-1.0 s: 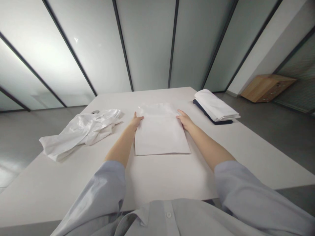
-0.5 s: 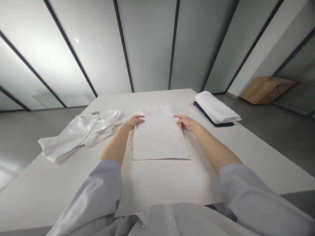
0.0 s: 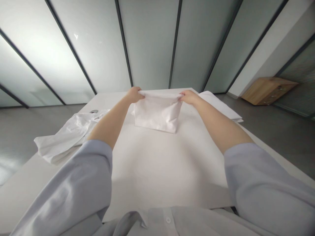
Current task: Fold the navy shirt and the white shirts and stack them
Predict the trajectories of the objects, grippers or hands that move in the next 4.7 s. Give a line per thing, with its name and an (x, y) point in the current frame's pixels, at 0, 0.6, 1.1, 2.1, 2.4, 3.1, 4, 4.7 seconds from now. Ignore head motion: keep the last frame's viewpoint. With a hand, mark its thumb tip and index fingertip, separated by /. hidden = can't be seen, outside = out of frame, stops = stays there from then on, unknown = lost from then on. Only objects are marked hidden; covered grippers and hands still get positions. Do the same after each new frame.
white shirt: (157, 111) (155, 119) (155, 120) (156, 120) (155, 122) (155, 125) (153, 125) (161, 125)
left hand: (143, 98)/(142, 94) (138, 132)/(141, 125) (136, 131)/(138, 123) (138, 127)/(138, 126) (136, 122)/(134, 129) (134, 125)/(132, 120) (147, 121)/(142, 119) (133, 121)/(131, 117)
right hand: (179, 100)/(177, 97) (175, 128)/(172, 125) (175, 128)/(171, 124) (172, 126)/(172, 125) (175, 120)/(175, 125) (175, 121)/(177, 120) (158, 121)/(161, 119) (167, 124)/(173, 124)

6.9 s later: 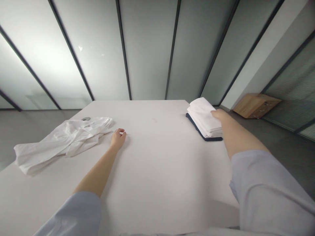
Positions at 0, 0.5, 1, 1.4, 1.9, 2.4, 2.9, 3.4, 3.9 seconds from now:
white shirt: (65, 140) (65, 140) (65, 140) (65, 140) (65, 140) (65, 140) (65, 140) (74, 139) (154, 137)
left hand: (125, 133)/(125, 132) (126, 134)/(127, 133) (129, 135)/(130, 135) (129, 135)/(130, 135) (129, 135)/(130, 135) (129, 135)/(130, 135) (123, 133)/(120, 126) (113, 134)/(107, 133) (158, 149)/(158, 145)
right hand: (211, 112)/(215, 114) (205, 108)/(210, 103) (162, 135)/(161, 132) (162, 137)/(162, 134) (162, 137)/(161, 134) (162, 137)/(161, 134) (162, 137)/(161, 134) (162, 136)/(161, 135) (167, 131)/(165, 130)

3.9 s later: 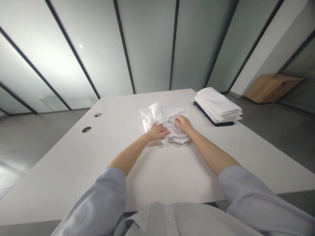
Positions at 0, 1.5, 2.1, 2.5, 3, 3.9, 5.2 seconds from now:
white shirt: (165, 125) (157, 119) (155, 120) (154, 120) (153, 120) (154, 127) (152, 125)
left hand: (168, 137)/(168, 134) (148, 128)/(146, 127) (138, 124)/(137, 128) (141, 128)/(138, 124) (143, 135)/(143, 128) (140, 128)/(140, 127) (130, 115)/(133, 117)
right hand: (175, 120)/(173, 119) (171, 125)/(172, 123) (173, 124)/(175, 122) (174, 123)/(176, 122) (174, 124)/(176, 118) (174, 124)/(174, 125) (163, 113)/(162, 116)

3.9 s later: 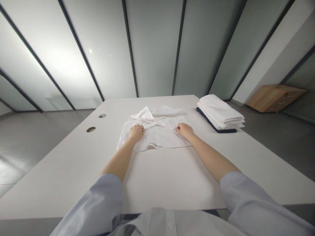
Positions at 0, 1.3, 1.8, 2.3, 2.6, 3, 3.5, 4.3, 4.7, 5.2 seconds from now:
white shirt: (157, 130) (156, 129) (158, 130) (156, 132) (158, 142) (157, 143) (160, 153) (159, 156) (159, 148) (158, 148)
left hand: (143, 130)/(144, 130) (134, 117)/(137, 120) (144, 124)/(137, 120) (145, 127)/(142, 124) (150, 126)/(146, 126) (149, 128)/(148, 123) (150, 122)/(152, 115) (138, 108)/(139, 111) (129, 108)/(126, 103) (151, 125)/(147, 123)
right hand: (177, 128)/(177, 130) (167, 117)/(165, 120) (185, 109)/(184, 106) (165, 126)/(166, 124) (166, 126)/(168, 125) (160, 127)/(160, 123) (162, 121)/(160, 120) (168, 118)/(169, 119) (181, 105)/(182, 100) (161, 123)/(164, 123)

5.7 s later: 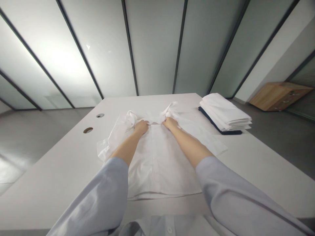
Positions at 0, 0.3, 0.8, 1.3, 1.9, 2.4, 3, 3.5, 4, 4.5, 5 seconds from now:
white shirt: (158, 151) (158, 147) (159, 148) (160, 139) (159, 139) (160, 139) (160, 139) (159, 139) (157, 139) (159, 140) (156, 140)
left hand: (147, 125)/(147, 123) (148, 112)/(145, 102) (153, 132)/(147, 129) (149, 127)/(142, 122) (143, 124)/(136, 121) (140, 121)/(138, 115) (141, 113)/(145, 118) (159, 126)/(162, 128) (167, 125)/(164, 128) (151, 114)/(150, 108) (137, 135)/(137, 134)
right hand: (162, 122)/(165, 122) (162, 107)/(162, 103) (171, 124)/(173, 121) (178, 122)/(182, 117) (191, 121)/(193, 122) (189, 113)/(186, 116) (169, 124)/(167, 124) (171, 129)/(169, 126) stops

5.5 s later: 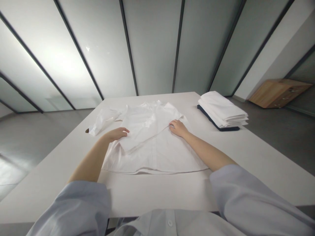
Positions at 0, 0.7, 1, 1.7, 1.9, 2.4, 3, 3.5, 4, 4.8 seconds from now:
left hand: (128, 136)/(129, 133) (147, 130)/(145, 125) (147, 129)/(143, 123) (147, 131)/(142, 124) (145, 132)/(141, 126) (143, 136)/(142, 129) (144, 137)/(142, 130) (145, 136)/(143, 129) (146, 140)/(142, 129) (146, 140)/(142, 129)
right hand: (170, 127)/(169, 125) (171, 125)/(171, 121) (173, 125)/(174, 121) (173, 126)/(175, 121) (173, 126)/(175, 122) (177, 112)/(177, 113) (174, 109)/(177, 108) (167, 133)/(169, 126) (168, 133)/(169, 127) (169, 133)/(170, 128)

